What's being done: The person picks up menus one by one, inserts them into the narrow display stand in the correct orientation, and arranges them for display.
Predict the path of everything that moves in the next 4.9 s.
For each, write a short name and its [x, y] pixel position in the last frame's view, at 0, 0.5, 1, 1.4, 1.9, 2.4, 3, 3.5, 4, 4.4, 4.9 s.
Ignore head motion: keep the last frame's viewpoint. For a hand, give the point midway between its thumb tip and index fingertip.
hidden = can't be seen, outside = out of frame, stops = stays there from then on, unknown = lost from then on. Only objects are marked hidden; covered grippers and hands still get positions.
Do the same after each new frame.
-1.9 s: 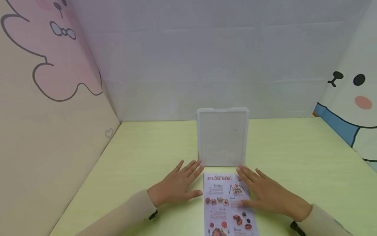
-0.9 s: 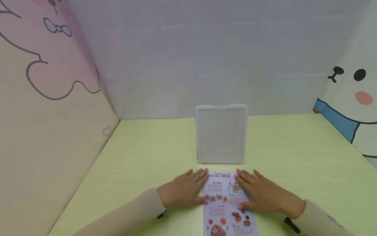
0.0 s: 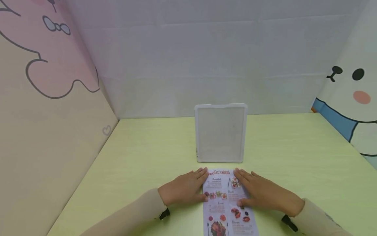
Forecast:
printed paper menu sheet: [227, 199] [227, 197] [227, 196] [226, 193] [225, 193] [223, 190] [225, 179] [223, 168] [222, 158] [223, 154] [224, 144]
left hand: [208, 185] [208, 181] [209, 180] [207, 184] [208, 185] [207, 182] [209, 170] [208, 160] [207, 151] [208, 146] [208, 144]
right hand: [234, 187] [234, 182] [235, 177] [236, 181] [235, 187] [234, 183] [235, 172] [235, 166] [234, 167] [235, 164] [235, 155]

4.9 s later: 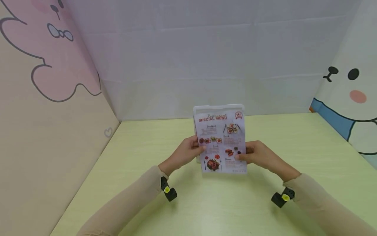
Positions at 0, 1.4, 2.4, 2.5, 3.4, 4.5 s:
printed paper menu sheet: [222, 144] [219, 115] [221, 86] [220, 85] [220, 80] [220, 81]
left hand: [207, 144] [202, 130] [201, 105] [202, 104] [202, 97] [201, 99]
right hand: [233, 154] [232, 134] [232, 107] [233, 105] [235, 97] [234, 99]

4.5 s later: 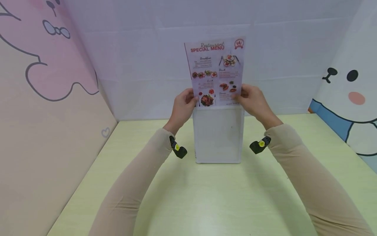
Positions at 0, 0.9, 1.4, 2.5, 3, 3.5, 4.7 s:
printed paper menu sheet: [217, 75] [218, 76] [217, 77] [216, 83] [217, 83] [217, 84] [218, 87]

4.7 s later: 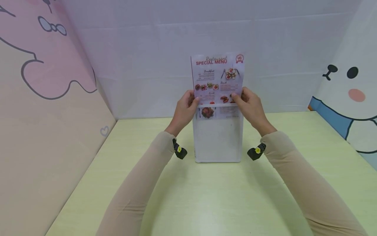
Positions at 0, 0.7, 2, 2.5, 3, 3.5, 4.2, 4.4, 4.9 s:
printed paper menu sheet: [219, 88] [218, 88] [218, 92] [218, 94] [218, 95] [218, 96] [217, 97] stops

